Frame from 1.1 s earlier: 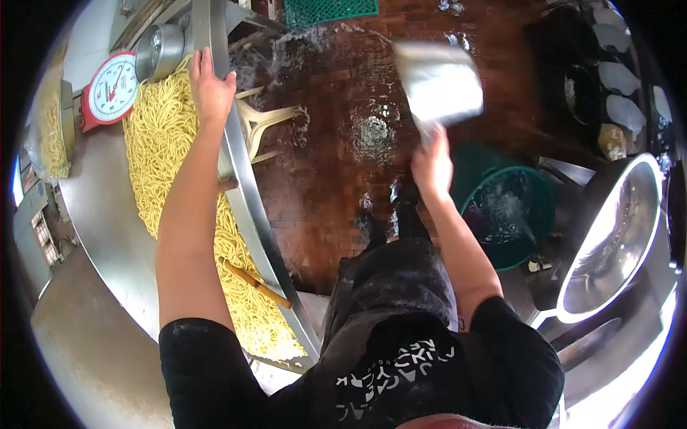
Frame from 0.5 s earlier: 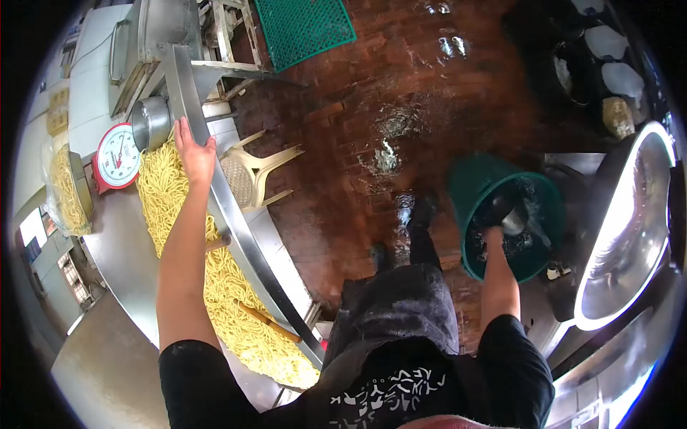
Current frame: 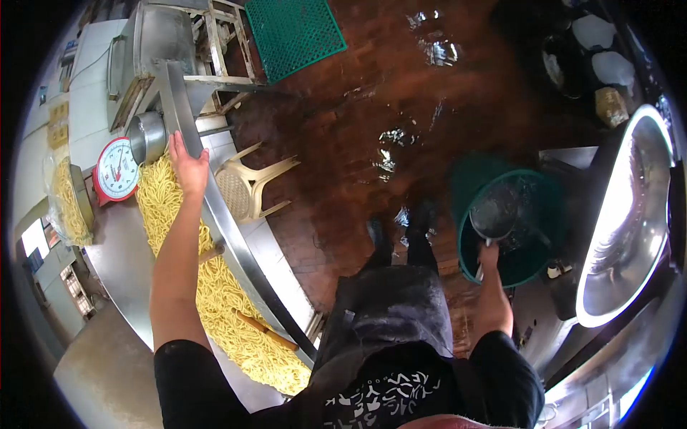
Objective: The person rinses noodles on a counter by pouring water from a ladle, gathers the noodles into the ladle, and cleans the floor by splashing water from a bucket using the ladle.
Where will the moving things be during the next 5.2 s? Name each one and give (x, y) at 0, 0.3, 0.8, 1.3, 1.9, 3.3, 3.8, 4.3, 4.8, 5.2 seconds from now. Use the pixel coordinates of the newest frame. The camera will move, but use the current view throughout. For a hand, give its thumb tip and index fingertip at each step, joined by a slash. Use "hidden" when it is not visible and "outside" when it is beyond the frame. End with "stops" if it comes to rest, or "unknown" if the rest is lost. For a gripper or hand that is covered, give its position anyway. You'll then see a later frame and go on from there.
metal ladle with handle: (493, 212) (511, 223) (403, 83) (285, 53) (266, 33) outside (392, 20) (525, 240) (507, 202) (521, 204)
left hand: (203, 150)/(176, 131) (200, 149)/(173, 130) (188, 146)/(164, 125) (186, 140)/(175, 126) (200, 155)/(185, 135) (191, 144)/(182, 131) (180, 140)/(165, 123) (196, 145)/(168, 123) (203, 145)/(175, 120) (203, 143)/(176, 119)
right hand: (481, 243)/(485, 239) (490, 267)/(496, 260) (413, 144)/(423, 134) (306, 69)/(311, 60) (268, 43)/(272, 42) (245, 10)/outside (392, 68)/(410, 58) (505, 255)/(504, 255) (488, 213)/(492, 211) (505, 235)/(506, 234)

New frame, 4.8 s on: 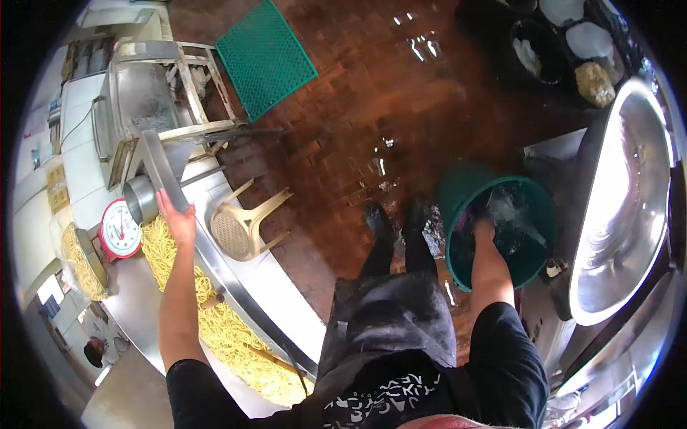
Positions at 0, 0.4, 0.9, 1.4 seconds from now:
metal ladle with handle: (496, 208) (509, 209) (434, 195) (323, 49)
right hand: (478, 222)/(482, 218) (496, 244)/(497, 242) (437, 262)/(447, 244) (356, 81)/(345, 84)

